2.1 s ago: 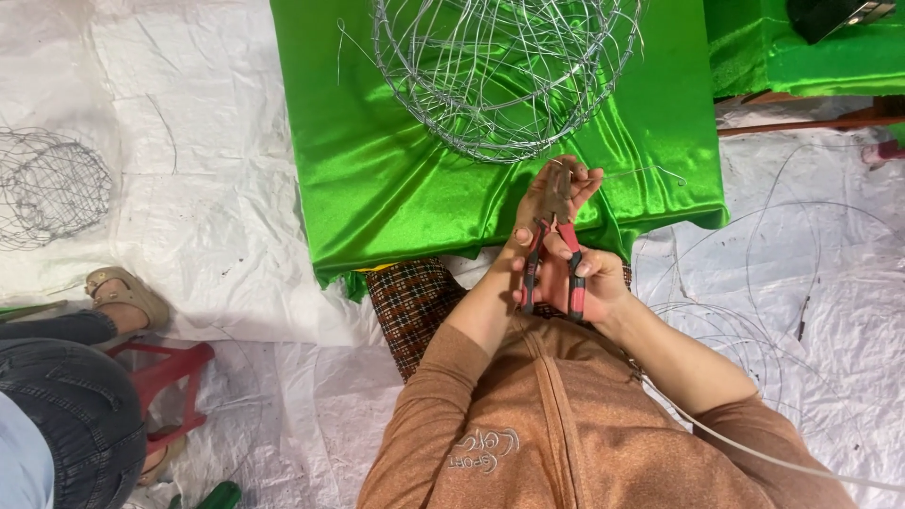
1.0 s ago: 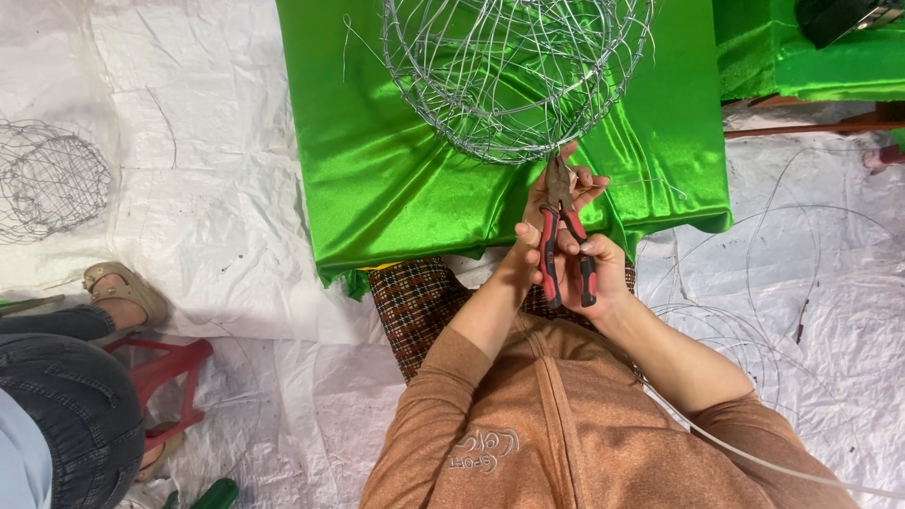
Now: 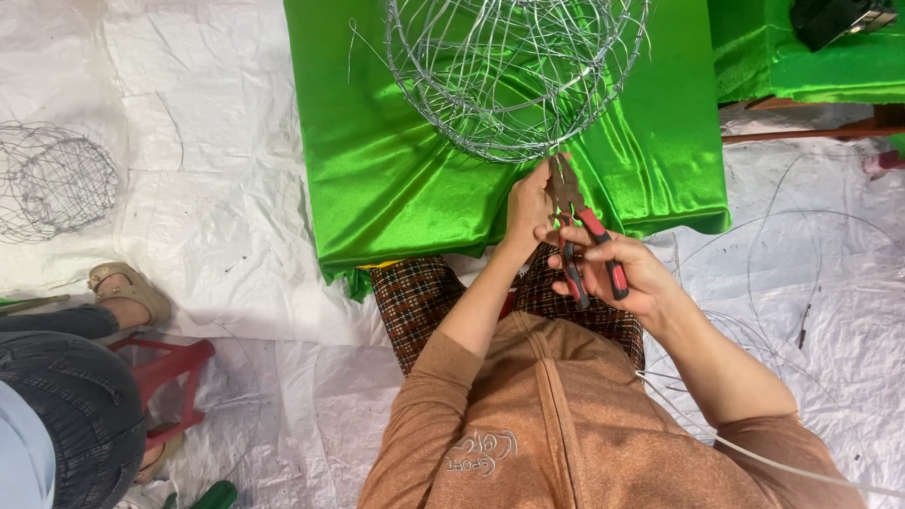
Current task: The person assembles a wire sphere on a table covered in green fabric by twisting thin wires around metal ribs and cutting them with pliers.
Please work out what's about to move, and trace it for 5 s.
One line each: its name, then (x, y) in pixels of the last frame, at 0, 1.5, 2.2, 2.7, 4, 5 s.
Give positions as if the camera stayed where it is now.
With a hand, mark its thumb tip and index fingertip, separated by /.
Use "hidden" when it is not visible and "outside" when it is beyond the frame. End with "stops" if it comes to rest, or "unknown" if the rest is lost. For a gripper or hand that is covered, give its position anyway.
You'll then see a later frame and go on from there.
red and black pliers: (574, 216) (606, 131) (608, 144) (631, 200) (565, 193) (573, 185)
left hand: (562, 190)/(566, 175) (553, 162)/(565, 158) (551, 158)/(564, 155) (558, 159)/(571, 147) (534, 214)/(587, 154) (544, 218)/(594, 170)
right hand: (588, 257)/(563, 235) (615, 149)/(624, 129) (641, 156)/(627, 147) (643, 269)/(642, 241) (553, 242)/(556, 219) (556, 227)/(560, 215)

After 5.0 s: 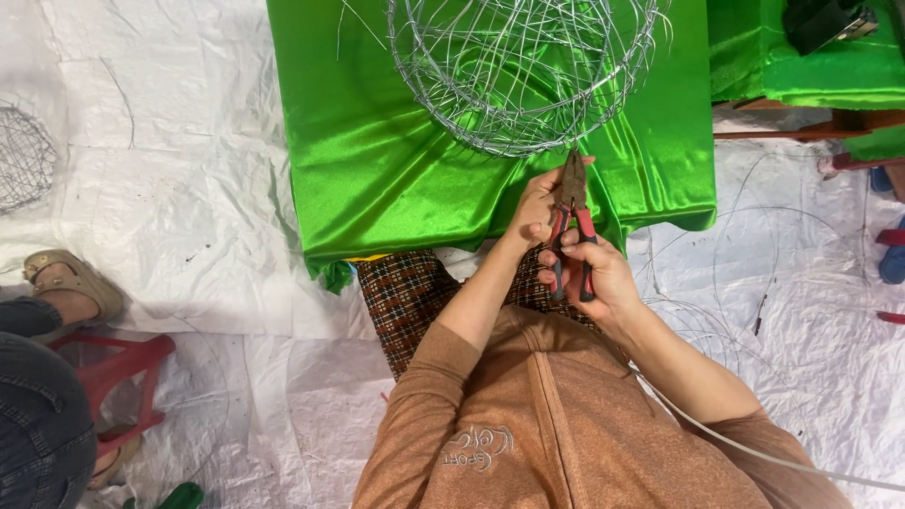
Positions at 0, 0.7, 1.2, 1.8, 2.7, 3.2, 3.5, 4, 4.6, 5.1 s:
red and black pliers: (573, 209) (599, 217) (603, 182) (600, 183) (611, 191) (608, 208) (673, 134) (652, 101) (658, 108) (658, 108)
silver wire sphere frame: (520, 42) (520, 42) (520, 42) (520, 42) (520, 42) (508, 23) (483, 17) (459, 6) (451, 17) (462, 30)
thin wire with looped end: hidden (565, 193) (551, 202) (562, 203) (507, 197) (475, 193) (475, 193) (475, 193) (475, 193) (498, 208)
left hand: (536, 235)/(585, 184) (565, 166)/(579, 152) (554, 163)/(566, 152) (568, 160)/(580, 147) (537, 157)/(537, 120) (553, 127)/(557, 110) (500, 95)/(513, 90) (454, 70)/(460, 58) (447, 77)/(453, 64) (479, 83)/(488, 76)
right hand: (554, 252)/(559, 240) (594, 272)/(581, 241) (609, 233)/(610, 204) (599, 214)/(611, 211) (598, 246)/(608, 215) (613, 235)/(615, 225) (656, 169)/(667, 165) (651, 127)/(653, 115) (467, 237)/(463, 189) (502, 182)/(486, 179)

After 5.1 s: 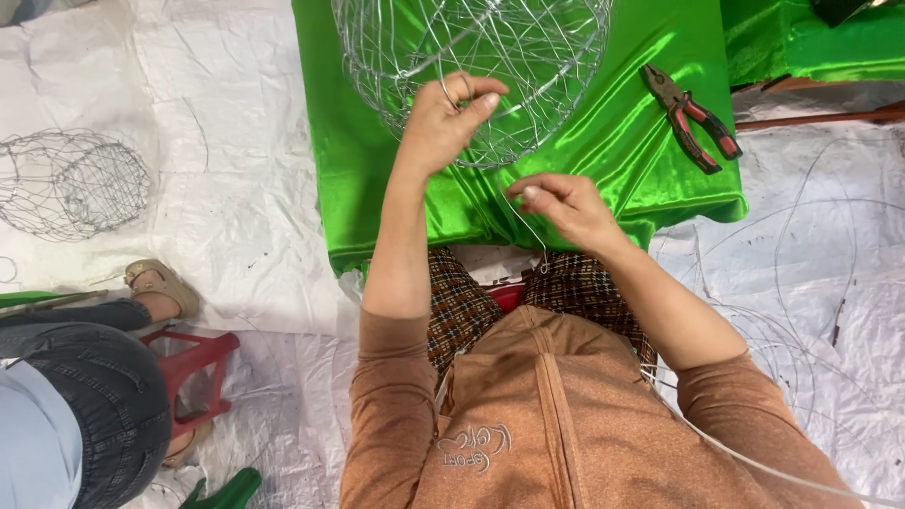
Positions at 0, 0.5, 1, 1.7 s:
silver wire sphere frame: (471, 52) (479, 48) (489, 48) (489, 51)
left hand: (495, 98)/(505, 91) (501, 100)/(507, 93) (500, 137)/(519, 93) (487, 138)/(502, 100)
right hand: (525, 191)/(511, 188) (515, 205)/(505, 179) (520, 195)/(523, 166) (592, 99)/(585, 94)

